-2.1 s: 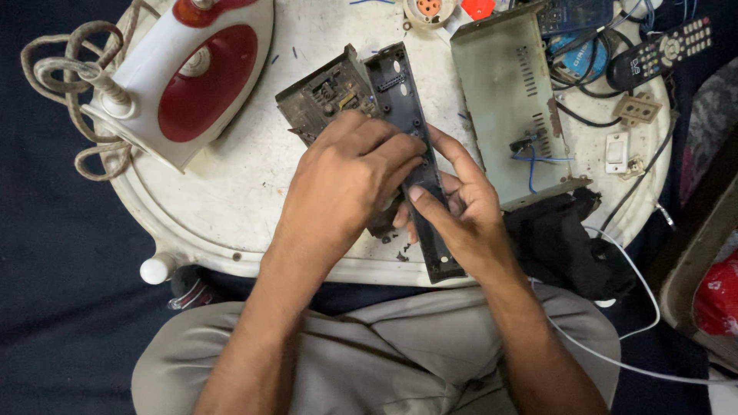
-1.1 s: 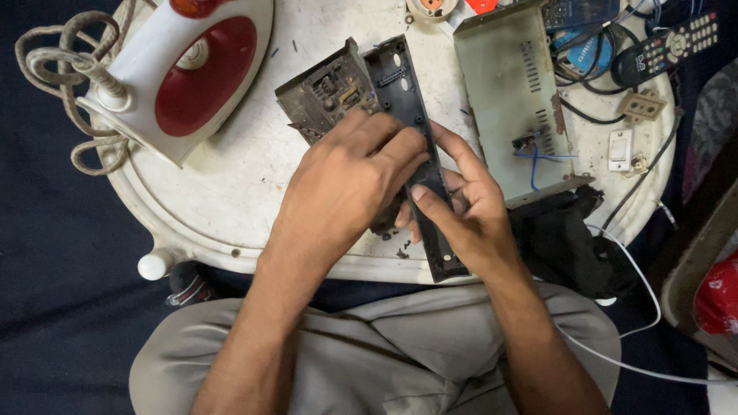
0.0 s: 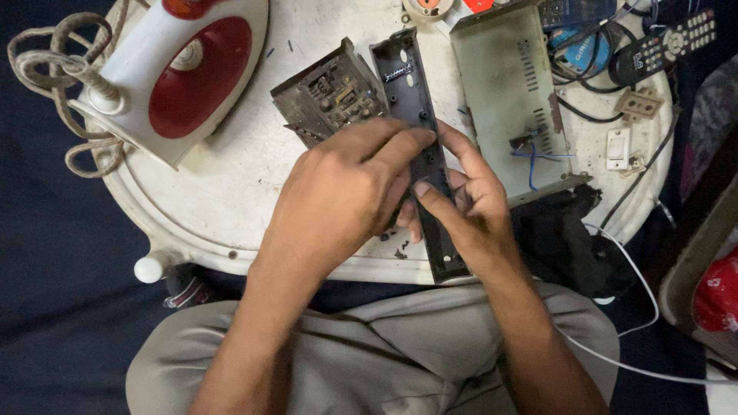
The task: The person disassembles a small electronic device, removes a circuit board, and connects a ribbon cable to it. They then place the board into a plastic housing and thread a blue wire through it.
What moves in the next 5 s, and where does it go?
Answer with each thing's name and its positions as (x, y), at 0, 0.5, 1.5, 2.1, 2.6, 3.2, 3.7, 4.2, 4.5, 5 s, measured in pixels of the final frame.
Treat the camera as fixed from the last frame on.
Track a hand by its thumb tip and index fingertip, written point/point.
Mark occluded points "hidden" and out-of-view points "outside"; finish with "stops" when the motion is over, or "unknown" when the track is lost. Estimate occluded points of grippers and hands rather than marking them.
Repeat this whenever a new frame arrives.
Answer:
long black plastic front panel: (422, 157) (424, 157) (461, 149) (491, 163) (483, 157) (506, 150) (534, 139) (546, 139) (467, 156) (505, 144)
left hand: (407, 178)/(419, 137) (401, 196)/(420, 143) (390, 149)/(397, 127) (401, 255)/(405, 249) (395, 241)/(392, 235) (388, 269)/(390, 260) (376, 245)/(376, 205) (433, 233)/(442, 212) (428, 210)/(433, 194) (459, 183)/(465, 167)
right hand: (419, 188)/(433, 123) (421, 187)/(435, 121) (457, 170)/(464, 118) (525, 155)/(492, 123) (510, 157)/(485, 123) (533, 147)/(510, 115) (561, 140)/(540, 106) (575, 136)/(552, 102) (497, 156)/(476, 120) (531, 149)/(512, 112)

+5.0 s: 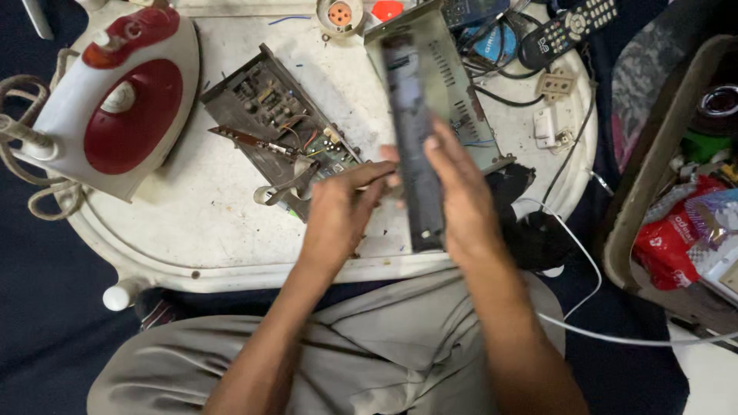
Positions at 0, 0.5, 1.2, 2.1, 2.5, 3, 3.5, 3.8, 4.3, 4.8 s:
long black plastic front panel: (414, 141) (476, 134) (392, 146) (370, 167) (370, 170) (371, 170) (370, 172) (380, 164) (399, 149) (401, 141)
small switch with blue wires: hidden hidden (338, 178) (328, 180) (327, 176) (316, 175) (322, 171) (343, 195) (364, 190) (381, 186)
left hand: (382, 183)/(387, 168) (441, 155)/(446, 147) (295, 184)/(285, 169) (318, 182)/(321, 159) (317, 181)/(319, 161) (306, 176)/(304, 161) (313, 178)/(316, 152) (339, 204)/(349, 179) (362, 204)/(364, 183) (364, 210)/(364, 177)
right hand: (433, 142)/(419, 111) (503, 131)/(489, 100) (419, 153)/(402, 113) (397, 167)/(380, 127) (396, 165)/(379, 129) (393, 168)/(382, 130) (390, 171)/(381, 131) (403, 163)/(393, 124) (427, 150)/(414, 112) (430, 148)/(422, 108)

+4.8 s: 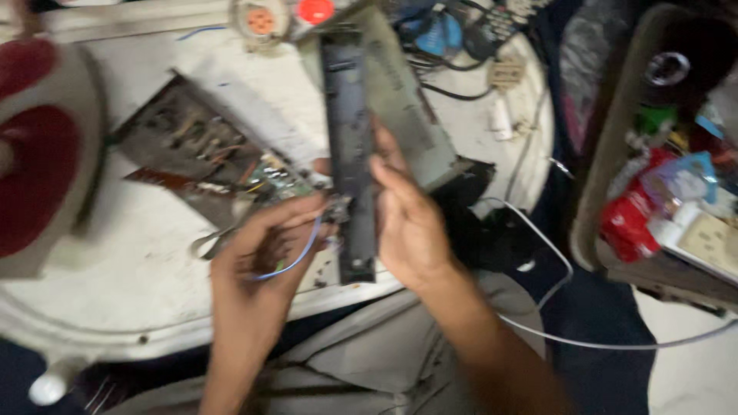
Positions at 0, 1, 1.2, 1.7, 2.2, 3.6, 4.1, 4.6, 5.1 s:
long black plastic front panel: (349, 157) (377, 131) (379, 127) (386, 128) (385, 130) (396, 142) (382, 148) (381, 145) (386, 140)
small switch with blue wires: (334, 210) (377, 255) (370, 249) (351, 244) (368, 236) (361, 244) stops
left hand: (320, 240)/(314, 203) (341, 272)/(352, 235) (339, 262)/(345, 234) (327, 260)/(324, 242) (352, 271)/(356, 231) (351, 261)/(352, 230) (349, 255)/(352, 224) (363, 260)/(343, 234) (349, 259)/(355, 230)
right hand: (382, 163)/(366, 115) (408, 143)/(394, 97) (412, 143)/(396, 97) (416, 140)/(403, 94) (418, 139)/(403, 96) (422, 146)/(413, 99) (409, 146)/(396, 101) (408, 147)/(394, 102) (416, 144)/(405, 100)

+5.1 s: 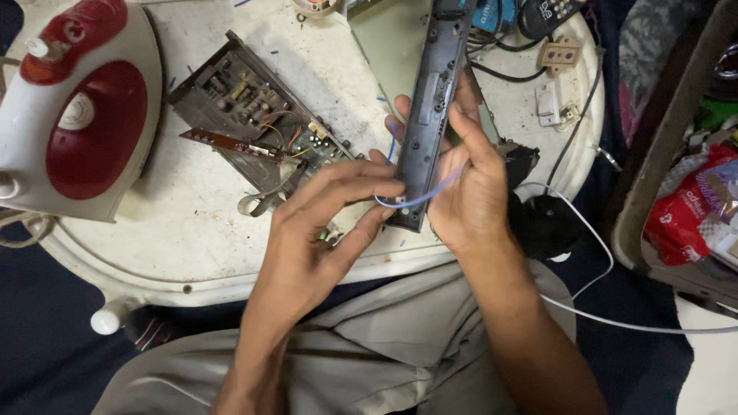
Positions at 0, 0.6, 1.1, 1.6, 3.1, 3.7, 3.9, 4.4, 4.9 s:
long black plastic front panel: (431, 107) (430, 100) (423, 102) (413, 105) (415, 93) (419, 93) (422, 94) (418, 91) (413, 92)
small switch with blue wires: (394, 202) (403, 215) (389, 228) (373, 226) (381, 215) (391, 202) (391, 197) (379, 198) (375, 200)
left hand: (386, 218)/(395, 189) (392, 233)/(397, 209) (382, 243)/(387, 221) (367, 235)/(376, 212) (373, 227)/(380, 203) (360, 224)/(364, 183) (335, 212)/(335, 185) (374, 221)/(373, 188) (372, 221)/(371, 196)
right hand: (462, 111)/(454, 67) (458, 107)/(452, 66) (449, 117)/(443, 81) (434, 113)/(433, 76) (438, 102)/(432, 61) (449, 102)/(431, 69) (451, 97)/(432, 69) (443, 99)/(429, 68) (441, 96)/(430, 64)

